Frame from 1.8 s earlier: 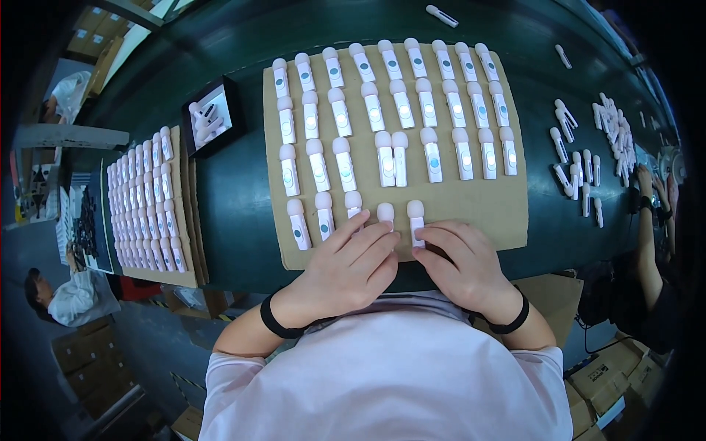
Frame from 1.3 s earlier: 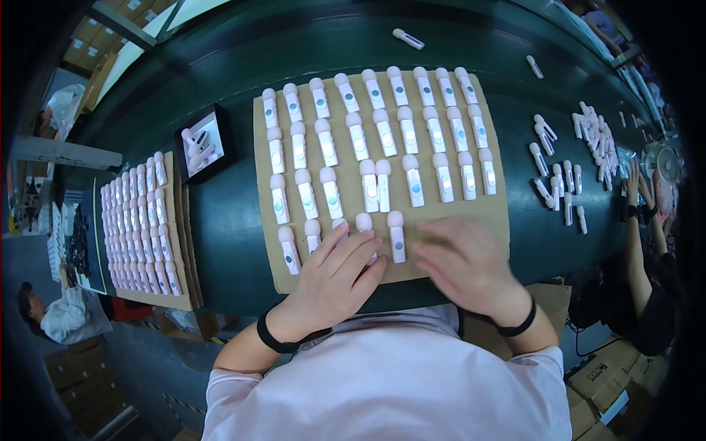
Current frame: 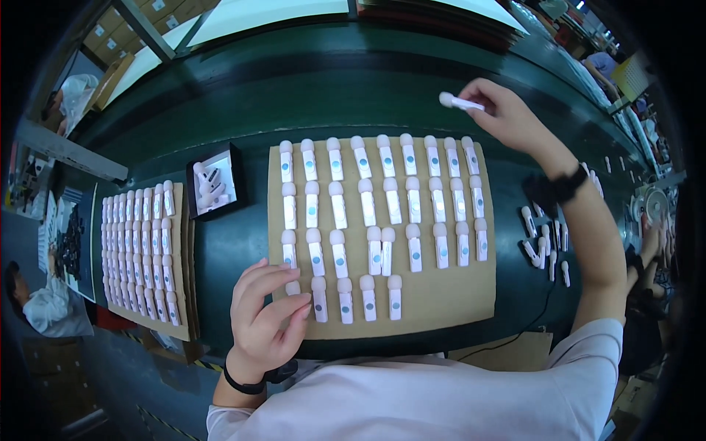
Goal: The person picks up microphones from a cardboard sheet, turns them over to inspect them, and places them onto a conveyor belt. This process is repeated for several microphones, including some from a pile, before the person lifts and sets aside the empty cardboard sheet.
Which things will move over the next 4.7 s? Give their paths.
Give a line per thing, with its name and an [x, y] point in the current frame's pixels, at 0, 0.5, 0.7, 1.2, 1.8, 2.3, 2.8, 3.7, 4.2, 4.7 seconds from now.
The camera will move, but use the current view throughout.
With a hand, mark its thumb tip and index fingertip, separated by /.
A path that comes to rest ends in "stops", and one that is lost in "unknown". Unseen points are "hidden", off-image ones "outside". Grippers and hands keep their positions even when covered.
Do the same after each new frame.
pale pink microphone: [461, 103] [403, 345] [393, 348] [390, 346] [390, 345] [403, 341] [423, 302] [423, 292] stops
pale pink microphone: [543, 165] [543, 165] [543, 165] [543, 165] [543, 165] [543, 165] [543, 165] [543, 165] [423, 100] [479, 217]
left hand: [303, 304]/[302, 296] [388, 343]/[389, 325] [382, 348]/[382, 327] [377, 343]/[384, 328] [383, 345]/[387, 327] [389, 338]/[395, 324] [358, 330]/[356, 312] [288, 289]/[286, 280] [269, 279]/[266, 269] [340, 317]/[339, 305]
right hand: [471, 114]/[463, 104] [415, 342]/[410, 322] [405, 348]/[405, 326] [398, 340]/[400, 328] [400, 340]/[400, 327] [404, 338]/[407, 330] [426, 325]/[424, 320] [496, 137]/[488, 121] [429, 113]/[421, 105] [483, 221]/[474, 202]

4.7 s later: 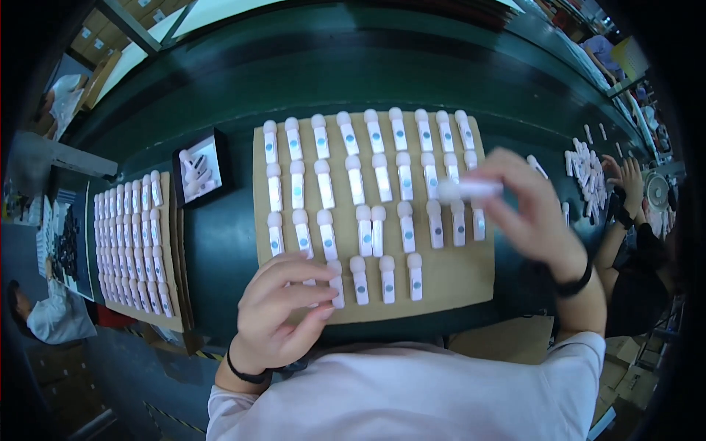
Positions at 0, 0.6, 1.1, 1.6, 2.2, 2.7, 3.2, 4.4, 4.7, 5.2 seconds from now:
pale pink microphone: [470, 190] [380, 332] [382, 333] [387, 329] [444, 293] [439, 266] stops
pale pink microphone: [531, 233] [531, 233] [531, 233] [531, 233] [531, 233] [531, 233] [531, 233] [412, 321] [406, 326] [415, 319]
left hand: [327, 302]/[325, 290] [379, 331]/[377, 310] [377, 329]/[379, 311] [377, 326]/[378, 308] [344, 319]/[340, 308] [314, 305]/[306, 295] [318, 302]/[310, 294] [406, 341]/[412, 313] [401, 336]/[411, 319] [403, 335]/[414, 318]
right hand: [478, 197]/[467, 177] [394, 326]/[392, 311] [392, 328]/[393, 309] [394, 325]/[395, 314] [439, 305]/[445, 299] [436, 298]/[435, 289] [510, 254]/[518, 243] [428, 333]/[434, 319] [425, 334]/[433, 317] [428, 329]/[437, 316]

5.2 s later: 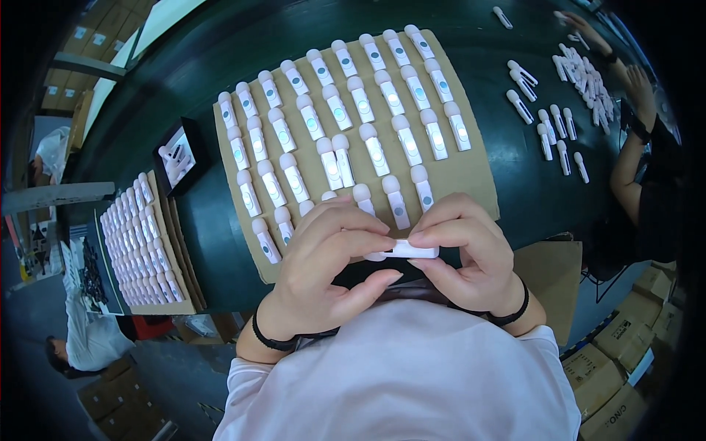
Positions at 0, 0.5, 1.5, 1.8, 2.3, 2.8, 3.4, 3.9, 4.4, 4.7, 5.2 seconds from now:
pale pink microphone: [402, 249] [455, 191] [447, 184] stops
pale pink microphone: [523, 73] [523, 73] [523, 73] [523, 73] [531, 62] [537, 125] [395, 210] [361, 191] stops
left hand: [387, 269]/[390, 244] [344, 264]/[338, 242] [312, 255]/[300, 239] [319, 253]/[310, 239] [341, 251]/[336, 236] [406, 254]/[405, 229] [400, 221]/[402, 193] [349, 196]/[364, 173] [341, 199]/[361, 176] [340, 201]/[364, 183] [340, 199]/[366, 182]
right hand: [416, 258]/[416, 238] [470, 217]/[472, 204] [521, 159]/[525, 149] [539, 88]/[539, 78] [537, 89]/[533, 82] [549, 173]/[533, 148] [520, 121]/[520, 111] [530, 87]/[528, 82] [546, 136]/[540, 133] [547, 138]/[541, 135] [538, 147]/[533, 144]

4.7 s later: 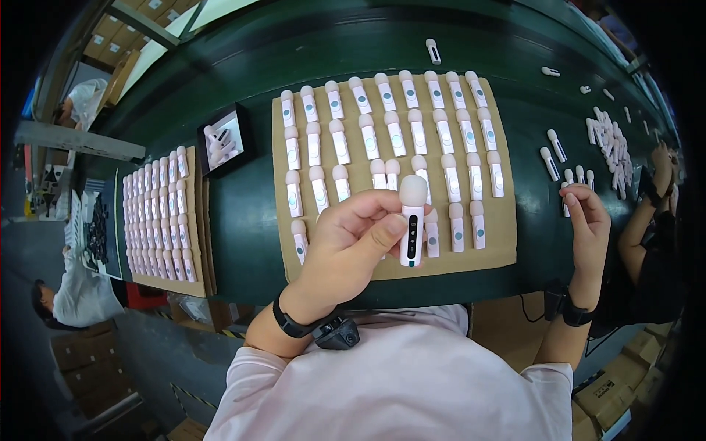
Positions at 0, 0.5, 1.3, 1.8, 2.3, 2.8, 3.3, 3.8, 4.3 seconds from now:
pale pink microphone: [413, 220] [415, 220] [442, 248] [536, 203] [542, 211] stops
left hand: [398, 221]/[418, 210] [400, 220]/[421, 210] [427, 261]/[438, 230] [355, 269]/[346, 233] [281, 230]/[287, 216] [253, 207]/[255, 196] [226, 77]/[231, 81] [234, 58]/[231, 63] [228, 62]/[226, 67]
right hand: [570, 197]/[565, 194] [561, 205]/[557, 202] [458, 267]/[465, 236] [532, 222]/[541, 214] [541, 224]/[548, 221] [545, 230]/[554, 217] [589, 201]/[592, 195] [565, 217]/[570, 217] [557, 216]/[565, 213]

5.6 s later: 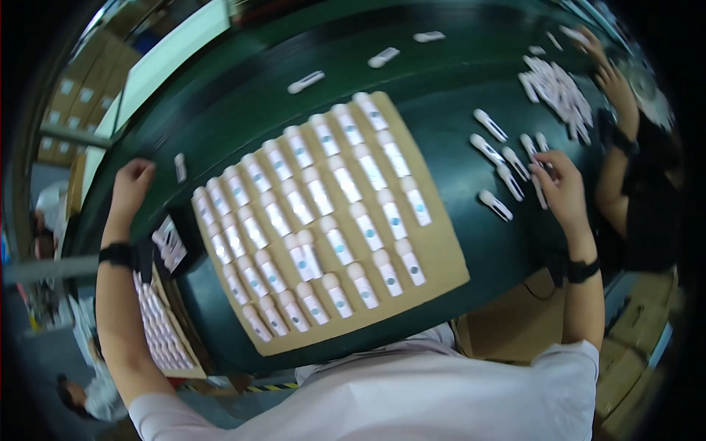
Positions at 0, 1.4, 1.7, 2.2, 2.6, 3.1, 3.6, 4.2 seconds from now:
pale pink microphone: [181, 168] [236, 84] [278, 86] [249, 86] [327, 107] [267, 300] [269, 340] [343, 330]
pale pink microphone: [306, 82] [306, 82] [307, 85] [273, 90] [383, 124] [480, 160] [480, 171] [480, 171]
pale pink microphone: [384, 57] [356, 78] [415, 73] [462, 115] stops
pale pink microphone: [429, 36] [348, 71] [411, 62] [463, 100] stops
left hand: [153, 166]/[153, 168] [237, 100]/[229, 96] [271, 115]/[264, 104] [239, 111]/[236, 104] [329, 149]/[319, 131] [280, 336]/[276, 315] [283, 361]/[267, 346] [316, 358]/[297, 342]
right hand: [537, 169]/[538, 158] [364, 74]/[359, 71] [433, 76]/[425, 64] [481, 119]/[468, 99] [423, 161]/[397, 112] [488, 171]/[489, 161] [464, 231]/[458, 207] [342, 349]/[331, 331]

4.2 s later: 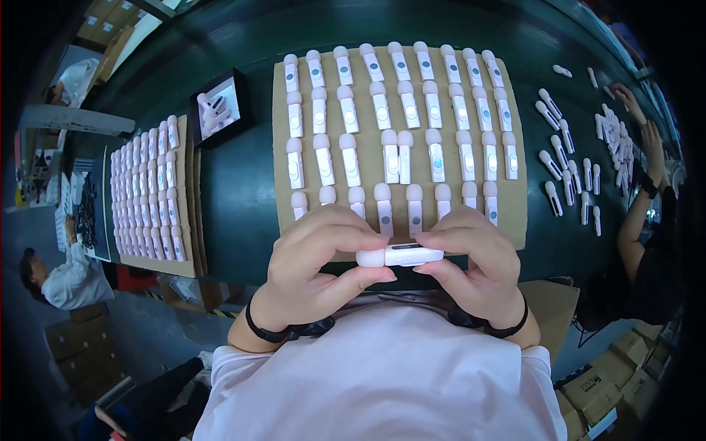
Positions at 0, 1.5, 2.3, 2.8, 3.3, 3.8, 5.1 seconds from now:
pale pink microphone: [399, 256] [400, 263] [410, 263] [489, 211] [488, 207] [470, 180] hidden
brown cardboard sheet: hidden hidden hidden hidden hidden [523, 317] [595, 154]
left hand: [384, 272]/[380, 241] [388, 263]/[396, 239] [405, 262]/[411, 240] [337, 240]/[330, 205] [231, 190]/[233, 173] [233, 174]/[245, 144] [244, 175]/[232, 130]
right hand: [417, 268]/[423, 238] [414, 264]/[421, 237] [426, 270]/[430, 249] [506, 237]/[519, 224] [506, 238]/[511, 226] [568, 321]/[578, 315] unknown

